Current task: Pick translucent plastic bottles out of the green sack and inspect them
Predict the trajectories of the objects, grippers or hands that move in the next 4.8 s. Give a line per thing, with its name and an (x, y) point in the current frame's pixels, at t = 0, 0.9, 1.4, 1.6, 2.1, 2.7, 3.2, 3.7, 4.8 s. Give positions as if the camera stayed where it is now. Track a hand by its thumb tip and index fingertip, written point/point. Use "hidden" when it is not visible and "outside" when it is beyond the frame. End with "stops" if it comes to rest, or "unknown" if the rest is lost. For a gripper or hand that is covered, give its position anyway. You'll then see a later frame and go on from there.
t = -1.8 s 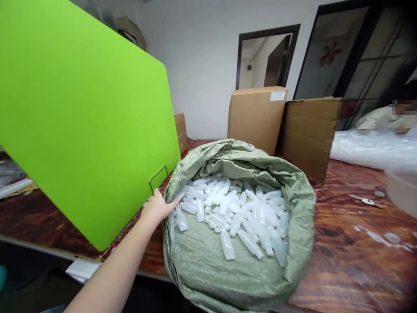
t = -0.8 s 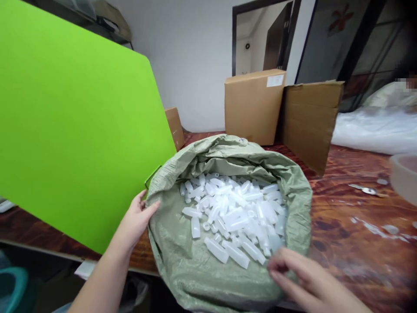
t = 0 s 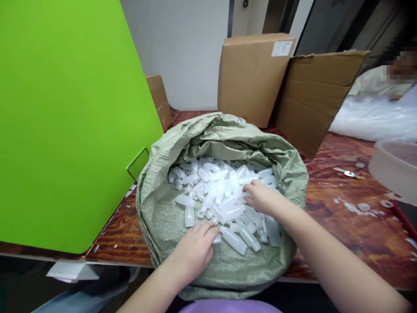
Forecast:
translucent plastic bottle: (215, 238) (226, 244) (225, 238) (227, 238) (228, 257) (227, 253) (235, 266) (233, 272) (234, 284)
left hand: (208, 245)/(219, 234) (228, 250)/(221, 247) (234, 245)/(230, 233) (233, 248)/(230, 233) (240, 249)/(236, 257) (236, 263)/(230, 257) (237, 290)/(240, 281) (234, 310)/(228, 284) (228, 308)/(231, 301)
right hand: (246, 197)/(244, 193) (236, 248)/(230, 234) (239, 232)/(238, 233) (236, 237)/(236, 236) (243, 248)/(241, 252) (293, 232)/(290, 214) (255, 277)/(239, 269) (253, 282)/(239, 279) (248, 297)/(239, 276)

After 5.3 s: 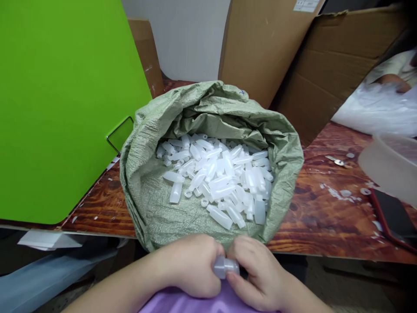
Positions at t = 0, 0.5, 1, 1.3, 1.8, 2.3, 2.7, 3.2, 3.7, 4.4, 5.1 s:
translucent plastic bottle: (222, 267) (195, 227) (204, 225) (195, 217) (196, 216) (200, 210) (206, 231) (202, 239) (218, 255) (232, 252) (217, 233)
translucent plastic bottle: (220, 217) (220, 215) (216, 220) (210, 221) (210, 227) (212, 222) (218, 226) (210, 228) (226, 246) (240, 246) (233, 234)
translucent plastic bottle: (235, 215) (235, 215) (235, 215) (235, 215) (235, 215) (235, 215) (235, 215) (235, 212) (241, 223) (245, 226) (239, 216)
left hand: (215, 280)/(217, 282) (204, 235)/(199, 239) (222, 226)/(221, 211) (216, 225)/(215, 224) (217, 223)/(212, 226) (223, 222)/(219, 213) (215, 233)/(222, 225) (196, 238)/(212, 223) (209, 245)/(227, 239) (225, 249)/(239, 237) (241, 254)/(239, 243)
right hand: (227, 271)/(232, 271) (225, 223)/(227, 220) (217, 228)/(218, 223) (225, 216)/(223, 214) (221, 221)/(223, 221) (260, 223)/(252, 218) (296, 211)/(293, 205) (243, 222)/(246, 222) (244, 231)/(248, 226) (251, 234)/(246, 226) (247, 220)/(246, 220)

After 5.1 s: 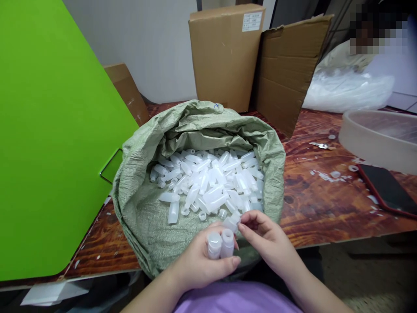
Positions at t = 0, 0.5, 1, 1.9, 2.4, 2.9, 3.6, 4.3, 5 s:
translucent plastic bottle: (214, 246) (214, 249) (226, 272) (179, 257) (172, 244) (183, 248) (189, 249) (193, 248) (207, 266)
translucent plastic bottle: (227, 243) (227, 247) (234, 259) (197, 249) (186, 239) (193, 241) (203, 259) (203, 269) (221, 262)
translucent plastic bottle: (231, 224) (225, 229) (223, 235) (200, 223) (189, 219) (179, 224) (197, 242) stops
left hand: (239, 262)/(236, 252) (236, 270)/(230, 255) (225, 274)/(232, 265) (212, 256)/(210, 249) (197, 247)/(194, 242) (193, 251)/(196, 240) (206, 279)/(208, 262) (206, 282)/(211, 275) (213, 274)/(220, 266)
right hand: (240, 226)/(241, 226) (233, 232)/(239, 232) (234, 232)/(236, 229) (225, 237)/(228, 240) (317, 198)/(316, 189) (216, 230)/(207, 224) (222, 262)/(210, 258) (226, 265)/(213, 257) (229, 270)/(222, 260)

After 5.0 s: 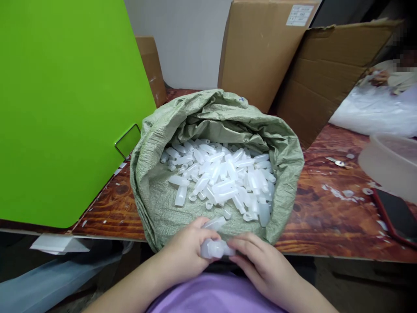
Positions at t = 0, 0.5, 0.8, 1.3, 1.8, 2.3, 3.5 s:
translucent plastic bottle: (211, 250) (217, 254) (214, 251) (204, 235) (204, 244) (200, 242) (210, 248)
translucent plastic bottle: (225, 249) (226, 243) (231, 249) (221, 232) (223, 251) (213, 264) (222, 270)
translucent plastic bottle: (215, 224) (215, 224) (219, 223) (212, 210) (223, 225) (228, 247) (237, 256)
left hand: (217, 257)/(224, 252) (211, 251)/(226, 241) (221, 255)/(228, 249) (222, 242)/(222, 238) (222, 264)/(228, 254) (209, 296)/(217, 270) (220, 310)/(227, 281)
right hand: (233, 257)/(226, 247) (232, 250)/(226, 245) (234, 257)/(227, 246) (251, 222)/(253, 209) (249, 227)/(241, 216) (246, 247)/(238, 251) (243, 260)/(234, 248)

